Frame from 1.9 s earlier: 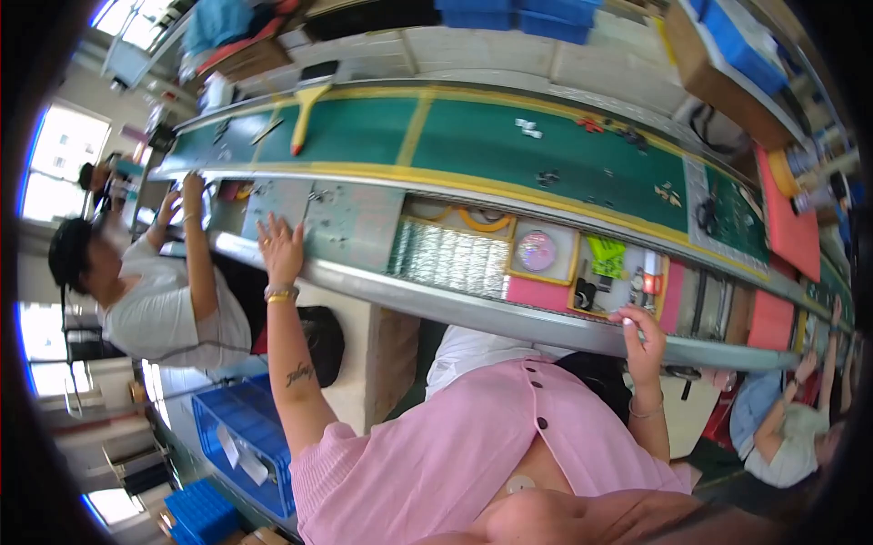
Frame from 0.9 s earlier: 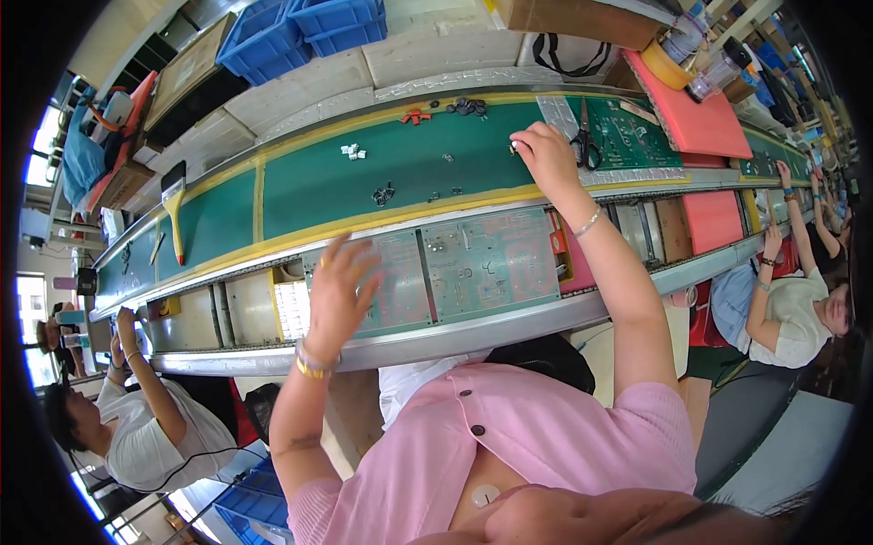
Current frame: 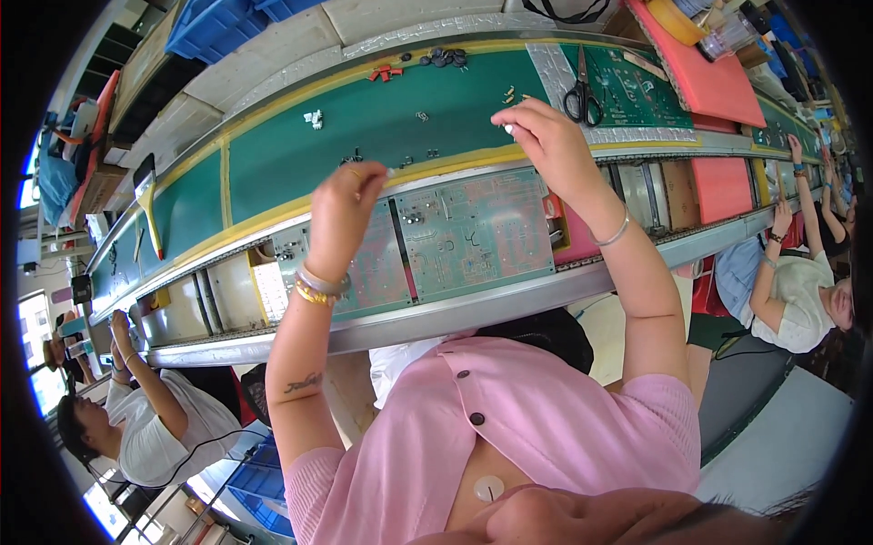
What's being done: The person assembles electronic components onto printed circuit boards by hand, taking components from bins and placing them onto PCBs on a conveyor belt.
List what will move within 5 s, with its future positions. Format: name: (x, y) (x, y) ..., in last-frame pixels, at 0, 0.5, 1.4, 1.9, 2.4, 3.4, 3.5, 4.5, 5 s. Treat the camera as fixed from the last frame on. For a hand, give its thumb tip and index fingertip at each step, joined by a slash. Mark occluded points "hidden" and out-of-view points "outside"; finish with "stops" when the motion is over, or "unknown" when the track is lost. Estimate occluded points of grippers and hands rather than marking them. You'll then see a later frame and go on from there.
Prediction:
red capacitor: hidden hidden hidden (379, 71) (398, 79) (469, 235) (472, 235) (483, 235) (483, 235)
small white connector: (386, 170) (417, 195) stops
small yellow axial component: (496, 123) (512, 139) (535, 225) (525, 236) (522, 230) hidden hidden hidden hidden
small yellow axial component: hidden hidden hidden hidden hidden (519, 103) (520, 104) (525, 212) (523, 229)
left hand: (381, 177)/(377, 172) (406, 202)/(409, 193) (407, 113)/(404, 107) (376, 78)/(376, 71) (390, 93)/(396, 81) (456, 247)/(459, 230) (457, 247)/(461, 230) (462, 245)/(461, 217) (371, 265)/(337, 237)
right hand: (514, 131)/(506, 120) (522, 150)/(516, 140) (542, 231)/(541, 223) (533, 242)/(532, 235) (530, 237)/(529, 228) (529, 107)/(528, 101) (529, 106)/(529, 100) (528, 218)/(527, 208) (526, 233)/(527, 227)

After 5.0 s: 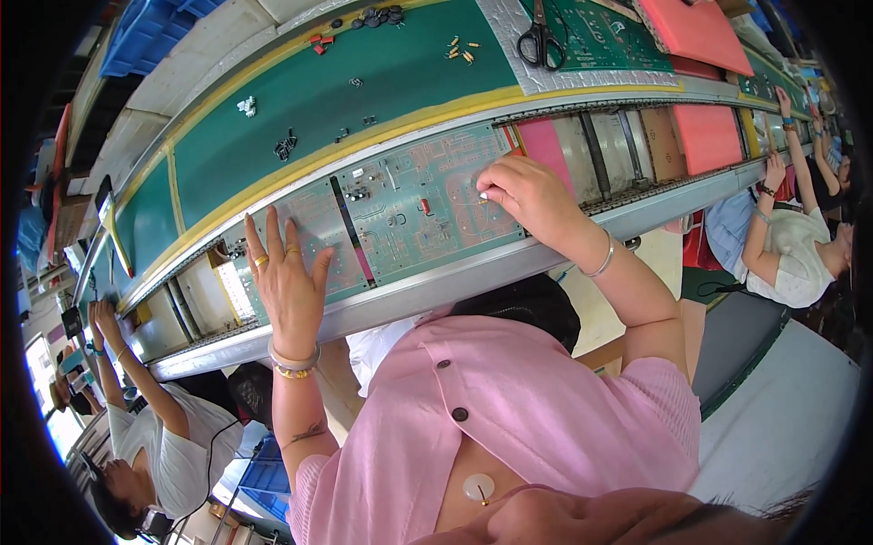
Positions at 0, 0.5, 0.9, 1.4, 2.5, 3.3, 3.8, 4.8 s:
green printed circuit board: (293, 251) (304, 246) (311, 244) stops
small white connector: hidden hidden hidden (263, 89) (250, 187) (246, 228) (260, 221) hidden
small yellow axial component: hidden hidden (459, 52) (444, 48) (353, 238) stops
small yellow axial component: hidden hidden hidden hidden hidden (479, 52) (479, 59) (398, 180)
left hand: (326, 249)/(288, 225) (337, 247)/(301, 217) (262, 128)/(258, 123) (273, 88)/(259, 93) (247, 190)/(248, 176) (244, 234)/(243, 225) (260, 226)/(255, 220) (324, 57)/(314, 53)
right hand: (488, 195)/(489, 189) (492, 140)/(485, 131) (474, 61)/(475, 54) (449, 78)/(442, 71) (369, 242)/(363, 237) (492, 57)/(490, 48) (486, 62)/(486, 55) (412, 185)/(405, 176)

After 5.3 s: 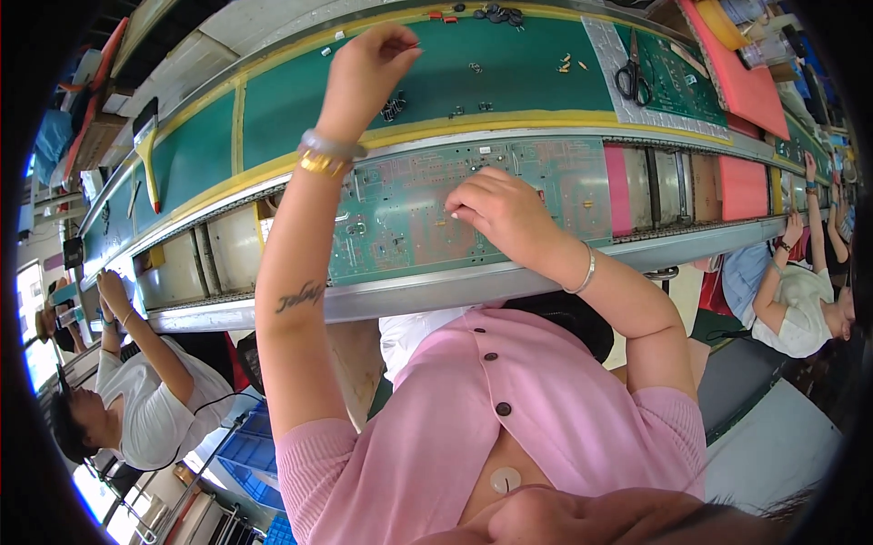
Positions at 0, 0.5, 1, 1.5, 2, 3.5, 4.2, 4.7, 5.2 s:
red capacitor: (415, 48) (367, 176) (345, 212) (380, 221) (382, 221) hidden (388, 220) stops
small black transistor: hidden hidden hidden hidden hidden (425, 175) (340, 174) stops
small black transistor: hidden hidden hidden hidden hidden hidden (473, 129) (490, 144) (488, 144)
left hand: (416, 55)/(409, 45) (361, 185)/(369, 168) (345, 227)/(345, 206) (378, 233)/(379, 215) (378, 235)/(381, 216) (421, 183)/(422, 148) (337, 177)/(337, 168) (339, 176)/(344, 166) (341, 179)/(345, 170)
right hand: (458, 218)/(458, 209) (447, 221)/(443, 213) (452, 223)/(444, 221) (484, 298)/(472, 293) (479, 304)/(470, 297) (465, 115)/(458, 101) (479, 134)/(485, 129) (497, 150)/(499, 139) (497, 150)/(492, 140)

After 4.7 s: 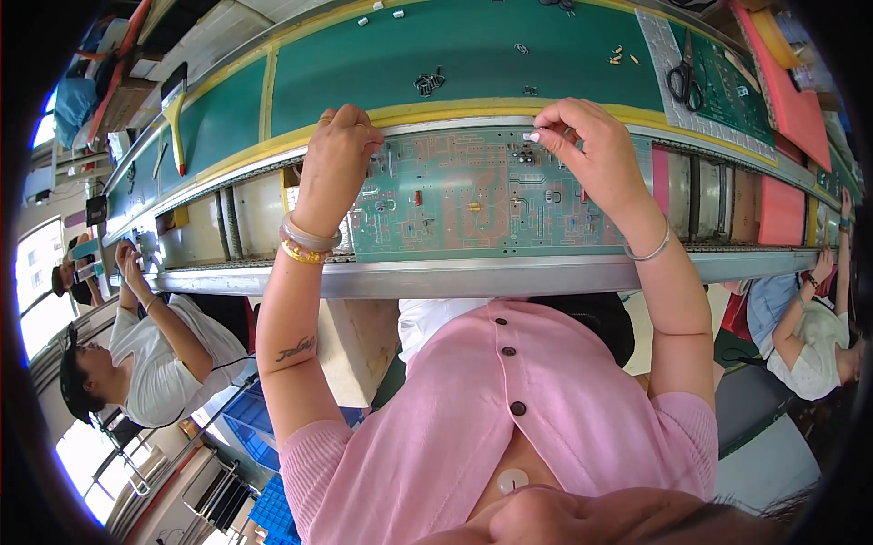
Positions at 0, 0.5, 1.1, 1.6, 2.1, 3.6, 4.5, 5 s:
small black transistor: (533, 129) (531, 130) (517, 155) (497, 195) (519, 195) (563, 253) (538, 131) hidden
left hand: (373, 148)/(378, 138) (374, 151)/(379, 142) (372, 153)/(374, 142) (378, 146)/(380, 141) (464, 186)/(465, 172) (530, 278)/(556, 264) (530, 136)/(535, 130) (499, 62)/(499, 53)
right hand: (540, 137)/(543, 126) (540, 137)/(536, 125) (532, 170)/(523, 155) (512, 202)/(503, 192) (523, 203)/(537, 189) (556, 278)/(568, 243) (606, 243)/(619, 226) (607, 242)/(613, 230)

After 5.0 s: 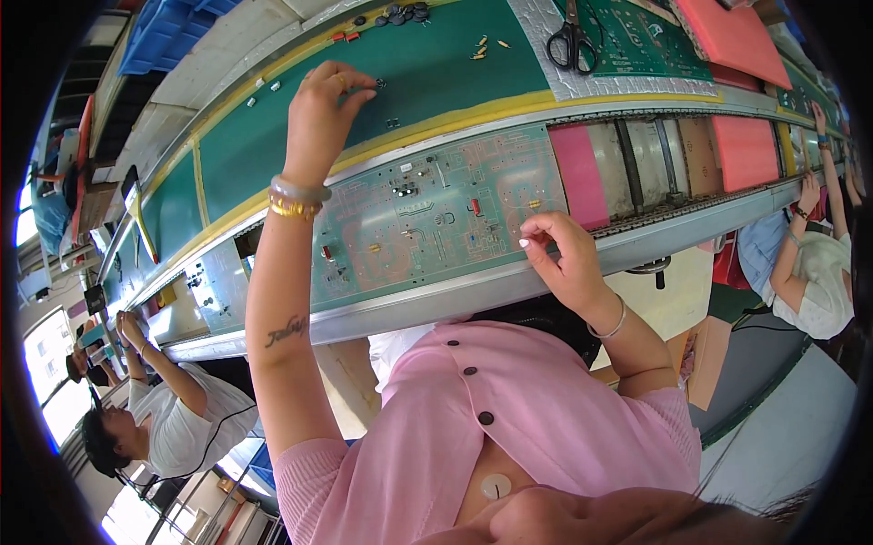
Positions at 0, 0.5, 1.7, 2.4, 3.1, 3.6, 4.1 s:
small black transistor: (378, 86) (384, 83) (328, 192) (349, 273) (346, 272) (341, 290) (346, 271)
left hand: (375, 98)/(373, 89) (376, 86)/(375, 79) (323, 205)/(325, 194) (348, 287)/(343, 281) (347, 283)/(341, 275) (343, 294)/(335, 289) (345, 282)/(341, 276)
right hand: (526, 244)/(529, 230) (510, 215)/(508, 207) (429, 113)/(426, 108) (471, 256)/(469, 250) (473, 264)/(464, 259) (470, 295)/(484, 286) (473, 297)/(485, 289)

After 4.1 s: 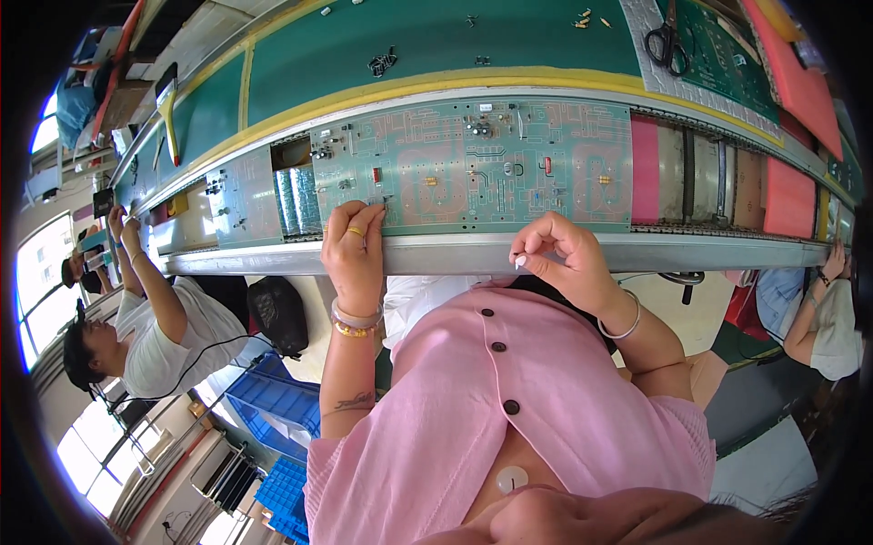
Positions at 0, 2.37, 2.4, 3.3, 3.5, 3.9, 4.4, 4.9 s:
left hand: (381, 215)/(378, 208) (494, 227)/(500, 216) (496, 224)/(503, 211) (521, 205)/(526, 197) (521, 207)/(524, 198) (523, 203)/(523, 192) (527, 203)/(528, 194) (498, 154)/(506, 128)
right hand: (520, 259)/(534, 253) (595, 236)/(602, 219) (598, 233)/(605, 215) (594, 233)/(602, 220) (595, 234)/(601, 220) (583, 233)/(593, 213) (572, 233)/(579, 212) (604, 221)/(606, 208)

